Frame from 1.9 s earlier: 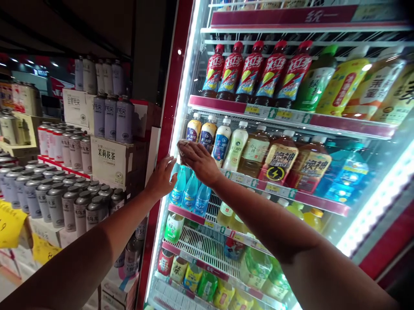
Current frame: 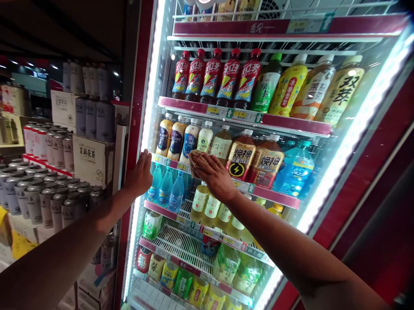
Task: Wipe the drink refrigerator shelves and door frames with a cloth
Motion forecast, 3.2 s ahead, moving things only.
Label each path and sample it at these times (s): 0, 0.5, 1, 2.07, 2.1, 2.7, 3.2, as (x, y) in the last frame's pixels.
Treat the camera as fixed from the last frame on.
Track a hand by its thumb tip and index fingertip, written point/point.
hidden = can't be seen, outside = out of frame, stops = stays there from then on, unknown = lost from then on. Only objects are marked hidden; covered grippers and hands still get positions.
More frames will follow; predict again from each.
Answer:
brown cleaning cloth: (196, 163) (208, 165) (229, 167) (257, 168) (257, 168) (273, 174) (286, 181)
left hand: (149, 170)/(151, 152) (148, 173)/(160, 157) (155, 174)/(161, 155) (158, 178)/(169, 159) (158, 178)/(169, 159) (160, 180)/(168, 160) (163, 181)/(169, 162)
right hand: (200, 173)/(189, 165) (213, 176)/(202, 169) (232, 180)/(221, 169) (260, 183)/(249, 172) (261, 183)/(250, 173) (278, 188)/(264, 178) (293, 193)/(280, 183)

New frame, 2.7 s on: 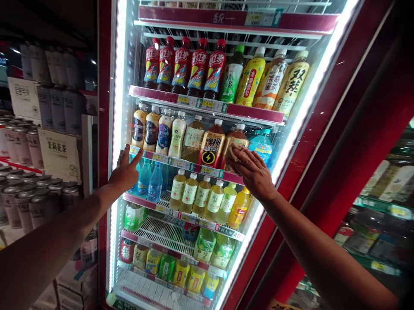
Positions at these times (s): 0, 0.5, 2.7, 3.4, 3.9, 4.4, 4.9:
brown cleaning cloth: (234, 158) (244, 163) (260, 181) (243, 177) (228, 174) (219, 170) (199, 177)
left hand: (134, 170)/(142, 150) (136, 171)/(142, 152) (147, 186)/(152, 166) (145, 185)/(152, 168) (145, 188)/(154, 166) (144, 188)/(154, 167) (143, 189)/(151, 169)
right hand: (239, 170)/(225, 161) (251, 174)/(238, 165) (263, 192)/(253, 185) (248, 188)/(237, 180) (235, 183)/(221, 176) (222, 177)/(213, 166) (205, 179)/(194, 169)

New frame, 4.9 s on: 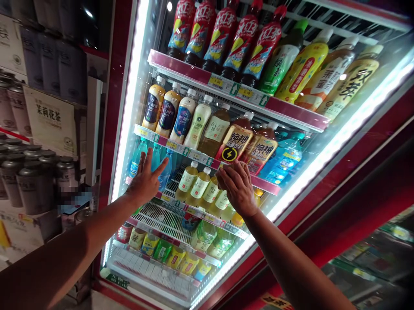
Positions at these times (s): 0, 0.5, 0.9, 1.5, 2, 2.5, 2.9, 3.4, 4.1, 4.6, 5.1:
brown cleaning cloth: (224, 177) (212, 170) (223, 160) (203, 150) (191, 145) (179, 146) (174, 143) (163, 129) (153, 128) (135, 128) (126, 132)
left hand: (154, 178)/(168, 159) (153, 178)/(167, 160) (153, 179)/(165, 160) (151, 179)/(165, 162) (150, 178)/(164, 162) (147, 178)/(162, 163) (141, 177)/(155, 161) (132, 175)/(138, 155) (129, 175)/(140, 160) (125, 175)/(138, 162) (127, 181)/(139, 167)
right hand: (229, 178)/(222, 167) (208, 187)/(208, 165) (218, 170)/(215, 158) (202, 163)/(191, 150) (194, 156)/(182, 139) (181, 157)/(170, 138) (178, 154)/(164, 135) (166, 145)/(152, 124) (153, 143)/(144, 127) (137, 139)/(127, 124) (124, 143)/(115, 129)

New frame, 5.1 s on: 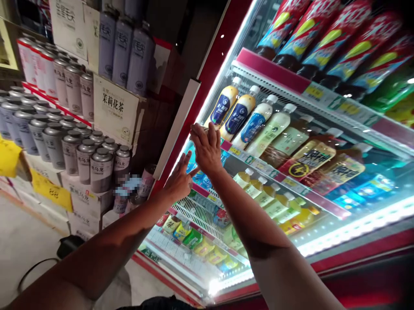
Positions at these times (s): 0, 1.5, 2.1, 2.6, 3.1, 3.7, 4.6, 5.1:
brown cleaning cloth: (199, 134) (200, 139) (210, 146) (231, 151) (237, 166) (265, 171) (284, 184) (296, 190)
left hand: (188, 180)/(201, 168) (185, 179)/(199, 166) (186, 178)/(202, 164) (202, 163)/(215, 145) (210, 159)/(208, 136) (214, 169)/(203, 135) (215, 169)/(201, 136) unknown
right hand: (195, 145)/(189, 130) (198, 152)/(191, 136) (210, 159)/(203, 143) (229, 166)/(224, 150) (238, 177)/(235, 162) (259, 183)/(263, 166) (276, 197)/(286, 183) (285, 200)/(307, 190)

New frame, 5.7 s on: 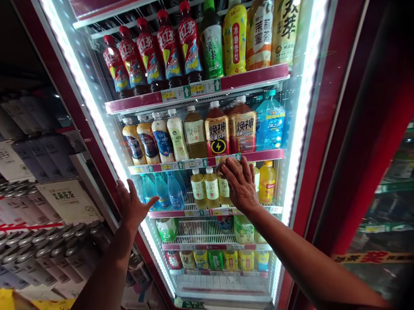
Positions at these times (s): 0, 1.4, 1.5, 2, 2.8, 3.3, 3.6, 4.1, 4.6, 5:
brown cleaning cloth: (226, 169) (253, 165) (246, 168) (254, 174) (280, 165) (285, 167) (281, 177) (288, 175) (270, 180) (255, 181)
left hand: (159, 196)/(128, 179) (158, 195)/(128, 179) (158, 195)/(128, 179) (159, 195)/(132, 183) (176, 201)/(148, 191) (181, 202)/(152, 191) (186, 204)/(157, 192) (187, 206)/(158, 195) (185, 207)/(158, 196) (186, 210)/(161, 196)
right hand: (230, 180)/(225, 168) (253, 178)/(254, 165) (250, 180)/(249, 167) (259, 182)/(255, 170) (280, 176)/(281, 161) (284, 179)/(288, 165) (286, 187)/(285, 173) (289, 188)/(292, 175) (279, 191)/(275, 179) (264, 189)/(256, 179)

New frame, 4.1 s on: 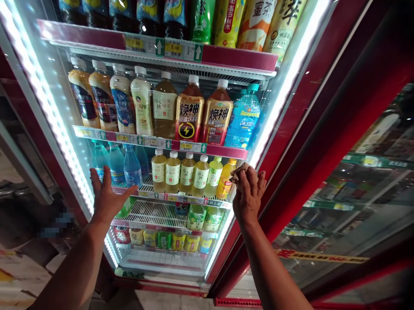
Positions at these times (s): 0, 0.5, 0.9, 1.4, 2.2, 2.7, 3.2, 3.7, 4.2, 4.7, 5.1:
brown cleaning cloth: (240, 175) (223, 176) (208, 174) (203, 174) (187, 167) (174, 164) (151, 165) (150, 167) (139, 159) (121, 158) (110, 158)
left hand: (136, 184)/(104, 166) (135, 185)/(104, 167) (135, 189)/(108, 169) (134, 191)/(111, 170) (128, 193)/(109, 174) (125, 195)/(109, 175) (118, 197)/(106, 177) (112, 197)/(102, 178) (100, 191)/(82, 172) (97, 194)/(83, 174) (95, 194)/(84, 174)
right hand: (238, 187)/(242, 175) (229, 187)/(226, 175) (216, 183)/(208, 171) (208, 184)/(199, 171) (191, 177)/(181, 165) (180, 176)/(168, 162) (162, 174)/(146, 161) (158, 176)/(141, 164) (147, 170)/(128, 157) (132, 171)/(109, 157) (125, 171)/(96, 157)

